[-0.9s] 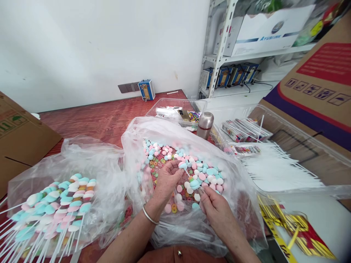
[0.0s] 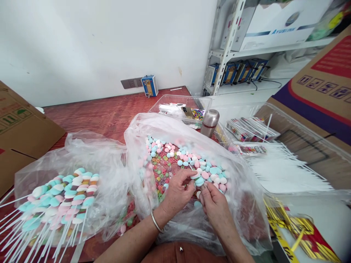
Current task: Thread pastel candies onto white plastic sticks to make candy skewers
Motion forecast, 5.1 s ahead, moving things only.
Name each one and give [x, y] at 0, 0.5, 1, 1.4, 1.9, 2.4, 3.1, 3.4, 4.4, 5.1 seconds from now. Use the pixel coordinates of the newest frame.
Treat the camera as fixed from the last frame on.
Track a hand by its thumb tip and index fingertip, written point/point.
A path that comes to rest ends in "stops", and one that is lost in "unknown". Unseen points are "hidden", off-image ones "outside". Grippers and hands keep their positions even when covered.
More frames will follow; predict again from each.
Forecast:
white stick candy skewer: [200, 183] [192, 188] [190, 185] [191, 188] [192, 189] [197, 188] [194, 188] [195, 188] [206, 180] [212, 183]
blue and white marshmallow: [195, 175] [188, 176] [187, 176] [186, 179] [187, 180] [192, 179] [189, 179] [190, 180] [203, 171] [210, 174]
red ring candy: hidden hidden hidden hidden hidden hidden [186, 174] [188, 176] [201, 168] [209, 171]
left hand: [195, 182]/[198, 174] [189, 166]/[193, 175] [181, 168]/[188, 171] [170, 169]/[171, 170] [181, 173]/[181, 169] [179, 180]/[178, 180] [184, 170]/[184, 172] [186, 169]/[188, 171] [189, 163]/[193, 164] [192, 159]/[197, 158]
right hand: [201, 185]/[201, 195] [197, 199]/[195, 200] [193, 189]/[190, 195] [194, 193]/[195, 203] [195, 193]/[196, 203] [200, 194]/[201, 204] [197, 194]/[201, 204] [199, 196]/[197, 203] [207, 185]/[204, 192] [213, 188]/[208, 192]

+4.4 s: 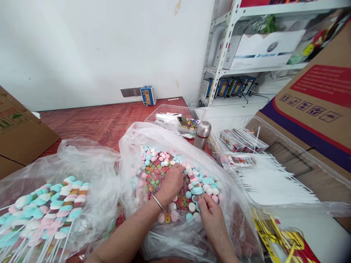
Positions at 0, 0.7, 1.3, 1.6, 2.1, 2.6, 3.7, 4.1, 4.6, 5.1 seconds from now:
white stick candy skewer: [198, 191] [204, 193] [204, 185] [202, 185] [199, 187] [199, 186] [193, 207] [191, 206] [185, 201] [176, 199]
blue and white marshmallow: [195, 181] [202, 184] [202, 174] [199, 177] [198, 178] [197, 178] [188, 195] [188, 194] [182, 190] [174, 190]
red ring candy: [193, 178] [201, 181] [201, 169] [199, 173] [197, 174] [196, 174] [186, 190] [186, 188] [181, 184] hidden
blue and white marshmallow: hidden hidden [182, 184] [184, 186] [191, 189] [189, 190] [179, 179] [183, 181] [178, 178] [167, 179]
left hand: [183, 172]/[186, 174] [185, 168]/[190, 168] [186, 185]/[184, 181] [189, 189]/[184, 185] [190, 188]/[189, 180] [194, 194]/[193, 185] [182, 182]/[181, 175] [184, 186]/[186, 178] [180, 171]/[182, 177] [164, 175]/[173, 176]
right hand: [198, 196]/[196, 203] [204, 199]/[199, 204] [196, 188]/[197, 192] [195, 190]/[198, 199] [194, 192]/[192, 196] [194, 192]/[192, 190] [194, 214]/[195, 228] [191, 213]/[192, 229] [187, 211]/[184, 216] [175, 208]/[172, 201]

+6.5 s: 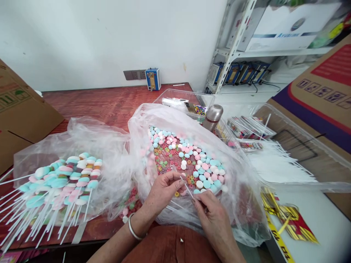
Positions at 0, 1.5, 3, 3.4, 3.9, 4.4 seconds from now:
white stick candy skewer: [189, 191] [208, 188] [194, 183] [194, 185] [201, 183] [199, 183]
pink and white marshmallow: hidden hidden [188, 170] [190, 176] [200, 183] [198, 183]
left hand: [186, 180]/[186, 181] [182, 174]/[184, 177] [191, 174]/[189, 170] [191, 181]/[194, 177] [183, 170]/[187, 171] [182, 173]/[184, 173]
right hand: [194, 197]/[192, 202] [212, 190]/[205, 194] [199, 192]/[197, 201] [197, 189]/[194, 195] [211, 192]/[205, 189] [208, 189]/[202, 188]

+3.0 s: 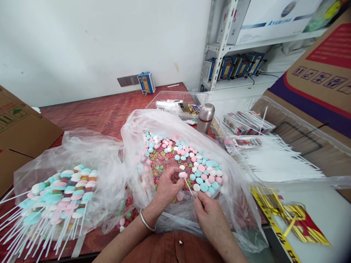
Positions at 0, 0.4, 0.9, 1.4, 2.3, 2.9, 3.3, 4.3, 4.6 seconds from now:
white stick candy skewer: [189, 188] [190, 190] [198, 187] [195, 187] [193, 186] [193, 182] [194, 182] [199, 176] [199, 177]
pink and white marshmallow: [183, 175] [185, 181] [197, 186] [194, 187] [192, 184] [192, 180] [195, 182] [199, 176] [199, 177]
yellow-green ring candy: hidden hidden hidden hidden hidden [188, 174] [192, 177] [196, 172] [197, 173]
left hand: [186, 179]/[184, 174] [187, 185]/[189, 182] [179, 174]/[183, 175] [178, 177]/[180, 177] [181, 174]/[180, 173] [185, 178]/[192, 171] [188, 183]/[197, 176] [179, 168]/[183, 165] [180, 171]/[183, 170]
right hand: [194, 197]/[193, 207] [193, 194]/[190, 200] [209, 195]/[203, 192] [204, 193]/[198, 192] [200, 189]/[196, 192] [201, 191]/[195, 190] [200, 191]/[196, 197] [199, 181]/[198, 188] [200, 182]/[199, 189]

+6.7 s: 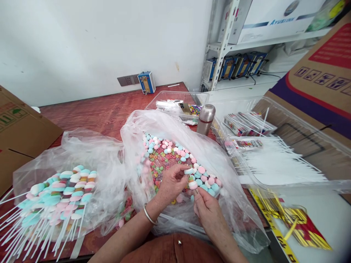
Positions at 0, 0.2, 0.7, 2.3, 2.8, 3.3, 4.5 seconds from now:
white stick candy skewer: [193, 186] [196, 180] [200, 182] hidden [198, 182] [203, 184] [195, 183]
pink and white marshmallow: [193, 185] [196, 180] [200, 181] hidden [198, 182] [203, 184] [196, 183]
yellow-green ring candy: [191, 179] [194, 177] hidden hidden [194, 178] [200, 180] [192, 178]
blue and white marshmallow: [189, 171] [192, 174] [199, 177] hidden [190, 174] [197, 175] [188, 174]
left hand: [189, 176]/[191, 170] [190, 179]/[192, 172] [172, 167]/[173, 168] [186, 164]/[188, 165] [188, 172]/[186, 173] [174, 159]/[178, 158] [184, 161]/[190, 167]
right hand: [194, 190]/[190, 199] [196, 185]/[195, 194] [202, 189]/[202, 199] unknown

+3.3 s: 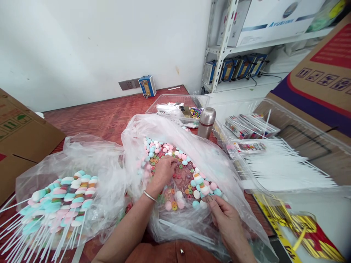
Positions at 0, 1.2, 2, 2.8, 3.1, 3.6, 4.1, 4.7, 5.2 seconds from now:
white stick candy skewer: [205, 190] [197, 189] [203, 173] [186, 178] [182, 180] [175, 180] [180, 176] [188, 170] [187, 170]
pink and white marshmallow: [205, 190] [197, 188] [203, 173] [186, 178] [182, 180] [175, 179] [180, 176] [188, 169] [187, 169]
yellow-green ring candy: [202, 185] [194, 183] hidden [183, 175] [180, 177] [172, 175] [179, 171] [186, 165] [185, 165]
blue and white marshmallow: [199, 180] [190, 180] [198, 167] [180, 171] [177, 173] [169, 172] [176, 167] [184, 160] [183, 161]
orange ring candy: hidden hidden hidden [178, 168] [175, 170] [167, 169] [174, 163] [183, 156] [182, 156]
blue and white marshmallow: hidden hidden hidden hidden hidden hidden [168, 181] [173, 179] [182, 178]
left hand: [175, 163]/[179, 163] [185, 166]/[191, 172] [183, 161]/[187, 162] [161, 172]/[165, 171] [161, 187]/[165, 186] [163, 189]/[169, 185] [166, 180]/[168, 177] [175, 178]/[174, 174] [180, 177]/[181, 166]
right hand: [210, 196]/[204, 201] [203, 199]/[198, 193] [203, 177]/[200, 180] [185, 186]/[189, 194] [181, 187]/[183, 194] [175, 186]/[174, 192] [177, 184]/[176, 185] [185, 177]/[187, 180] [185, 178]/[186, 180]

